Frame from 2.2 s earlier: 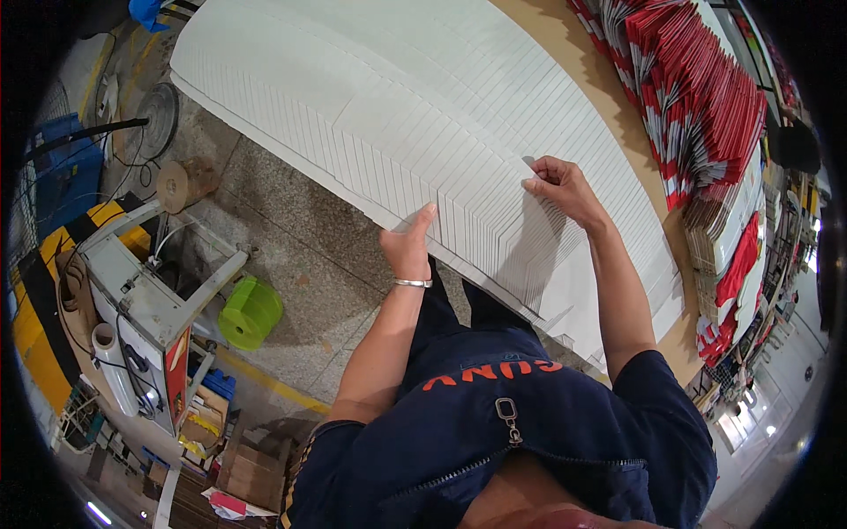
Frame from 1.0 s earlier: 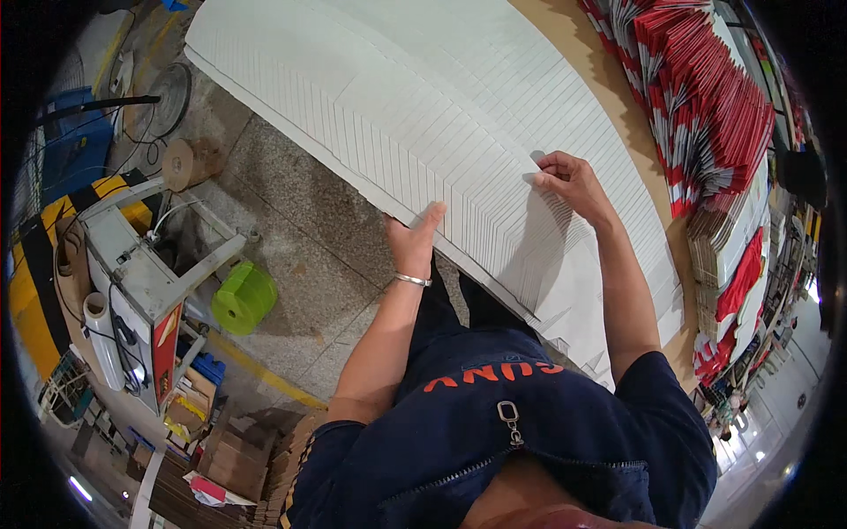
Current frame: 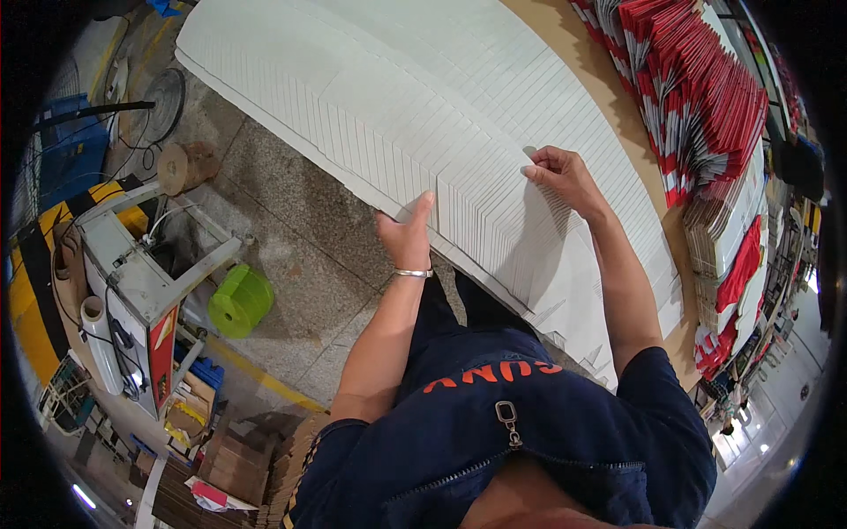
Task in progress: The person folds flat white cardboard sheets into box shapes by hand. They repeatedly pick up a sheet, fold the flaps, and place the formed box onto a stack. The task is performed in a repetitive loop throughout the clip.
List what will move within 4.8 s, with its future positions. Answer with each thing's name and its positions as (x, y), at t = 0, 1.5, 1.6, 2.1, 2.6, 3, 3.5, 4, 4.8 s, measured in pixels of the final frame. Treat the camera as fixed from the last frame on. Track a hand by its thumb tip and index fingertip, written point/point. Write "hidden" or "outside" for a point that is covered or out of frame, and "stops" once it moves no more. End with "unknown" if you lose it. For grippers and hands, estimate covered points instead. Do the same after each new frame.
bunch of flat white cardboard box blanks with red print: (498, 230) (501, 227) (502, 225) (506, 223) (504, 227) (520, 237) (501, 229) (507, 227) (653, 391)
left hand: (429, 195)/(399, 188) (441, 205)/(405, 186) (443, 205)/(403, 187) (436, 203)/(386, 189) (421, 199)/(385, 173) (445, 204)/(439, 178) (450, 220)/(448, 205) (428, 281)/(470, 229) (616, 399)/(640, 392)
right hand: (525, 171)/(532, 171) (527, 178)/(532, 185) (528, 177)/(532, 181) (538, 166)/(539, 181) (538, 163)/(531, 174) (541, 172)/(532, 179) (523, 159)/(517, 161) (611, 299)/(636, 274) (598, 341)/(613, 318)

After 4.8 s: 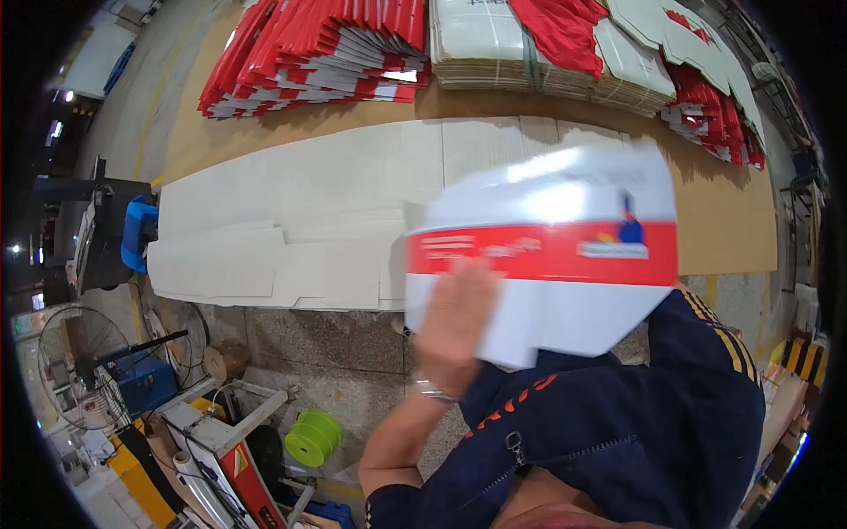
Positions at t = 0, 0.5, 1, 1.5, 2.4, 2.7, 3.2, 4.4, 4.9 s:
bunch of flat white cardboard box blanks with red print: (543, 254) (287, 277) (296, 273) (558, 281) (533, 235) (578, 288) (330, 263) (306, 265) (307, 255)
left hand: (472, 312)/(482, 275) (301, 345)/(307, 287) (327, 287)/(311, 276) (529, 320)/(551, 284) (434, 308)/(429, 276) (556, 330)/(585, 300) (313, 290)/(306, 276) (290, 299)/(301, 280) (273, 302)/(279, 303)

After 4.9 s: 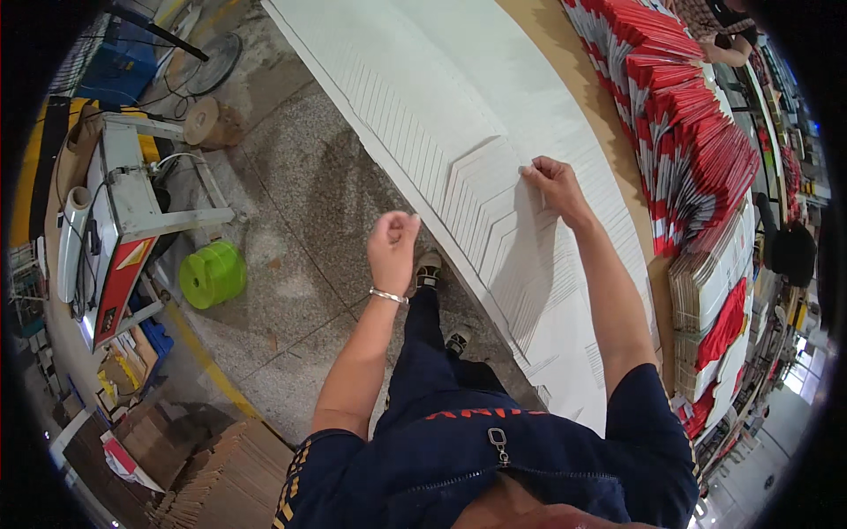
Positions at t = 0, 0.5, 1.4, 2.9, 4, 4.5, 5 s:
bunch of flat white cardboard box blanks with red print: (500, 231) (503, 228) (504, 228) (511, 251) (513, 257) (513, 260) (518, 268)
left hand: (418, 219)/(413, 220) (438, 199)/(426, 202) (447, 202)/(427, 199) (459, 214)/(422, 199) (456, 215)/(418, 201) (456, 212)/(418, 202) (465, 228)/(427, 210)
right hand: (523, 169)/(526, 178) (520, 173)/(523, 183) (528, 177)/(532, 186) (541, 211)/(544, 208) (544, 217)/(550, 218) (546, 220)/(551, 220) (550, 224)/(550, 224)

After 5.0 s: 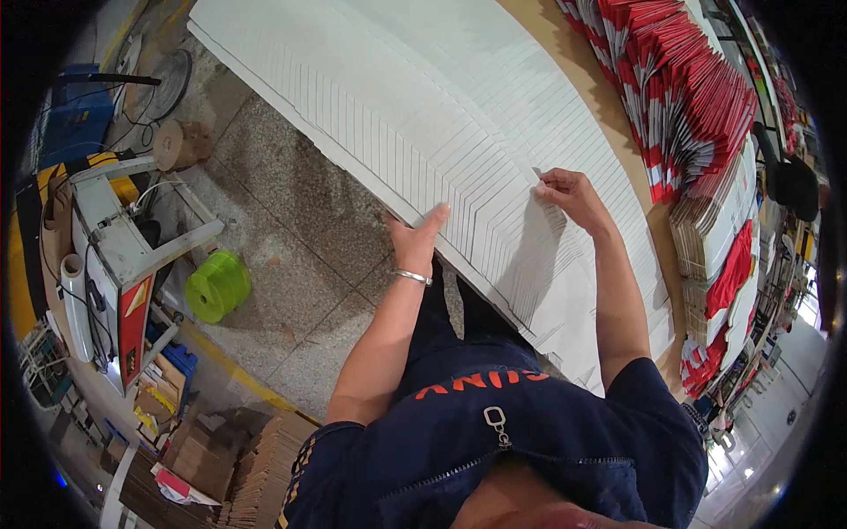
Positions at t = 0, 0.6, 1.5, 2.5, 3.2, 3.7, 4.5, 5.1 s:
bunch of flat white cardboard box blanks with red print: (508, 241) (515, 247) (518, 251) (523, 256) (526, 263) (535, 264) (540, 282) (542, 282)
left hand: (446, 208)/(406, 193) (445, 209)/(415, 197) (454, 213)/(416, 197) (462, 226)/(424, 209) (470, 235)/(432, 215) (482, 248)/(448, 228) (479, 245)/(451, 228) (493, 256)/(452, 235)
right hand: (536, 191)/(537, 188) (541, 194)/(539, 189) (546, 203)/(545, 200) (552, 215)/(551, 205) (555, 224)/(556, 214) (565, 239)/(569, 231) (558, 226)/(563, 229) (561, 229)/(566, 225)

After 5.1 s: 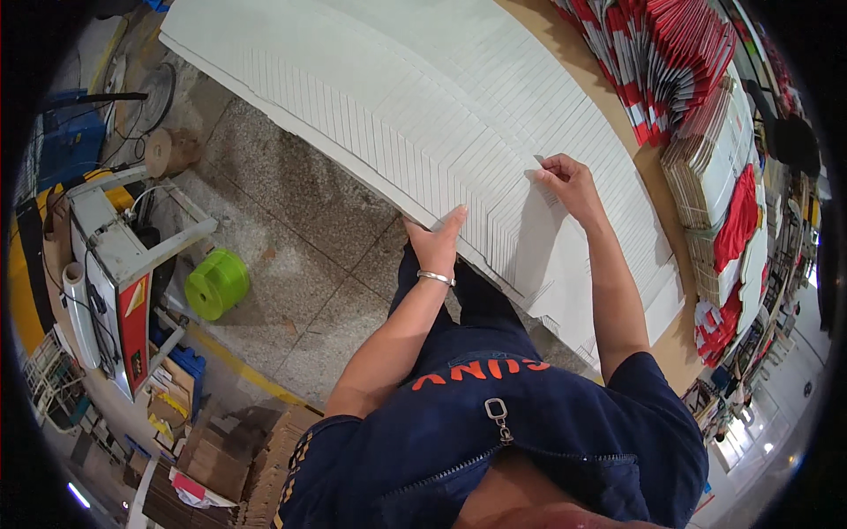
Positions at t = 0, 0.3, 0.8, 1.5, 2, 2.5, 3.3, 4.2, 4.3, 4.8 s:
bunch of flat white cardboard box blanks with red print: (521, 233) (524, 238) (527, 239) (527, 241) (530, 241) (533, 245) (540, 249) (529, 248) (527, 247) (523, 236)
left hand: (462, 209)/(420, 194) (458, 206)/(418, 195) (458, 207)/(418, 194) (463, 212)/(420, 198) (464, 210)/(418, 196) (471, 222)/(433, 202) (476, 223)/(434, 208) (478, 227)/(432, 214) stops
right hand: (535, 174)/(542, 171) (540, 187)/(545, 178) (544, 184)/(546, 176) (544, 187)/(546, 181) (547, 191)/(550, 185) (551, 197)/(554, 187) (557, 204)/(561, 194) (553, 216)/(577, 183) (517, 266)/(532, 216) (540, 222)/(574, 184)

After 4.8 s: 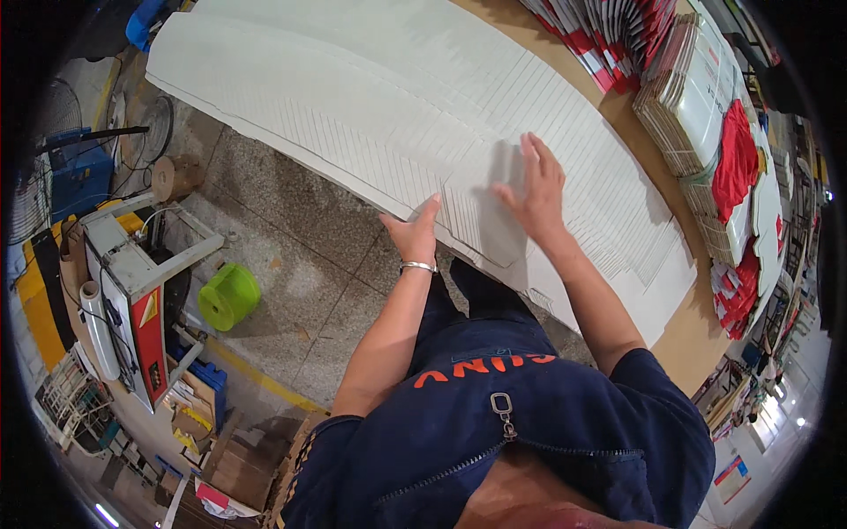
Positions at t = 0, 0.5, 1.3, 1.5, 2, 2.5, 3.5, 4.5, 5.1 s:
bunch of flat white cardboard box blanks with red print: (490, 206) (489, 198) (506, 206) (492, 205) (481, 198) (487, 196) (509, 187) (491, 199) (497, 208)
left hand: (436, 198)/(392, 196) (432, 194)/(382, 193) (468, 227)/(464, 212) (470, 226)/(472, 220) (467, 221)/(458, 207) (419, 252)/(463, 214) (498, 245)/(482, 231) (491, 236)/(471, 224) (497, 244)/(479, 236)
right hand: (498, 186)/(525, 139) (525, 151)/(527, 149) (553, 148)/(540, 152) (541, 153)/(532, 156) (511, 173)/(521, 157) (614, 270)/(636, 251) unknown

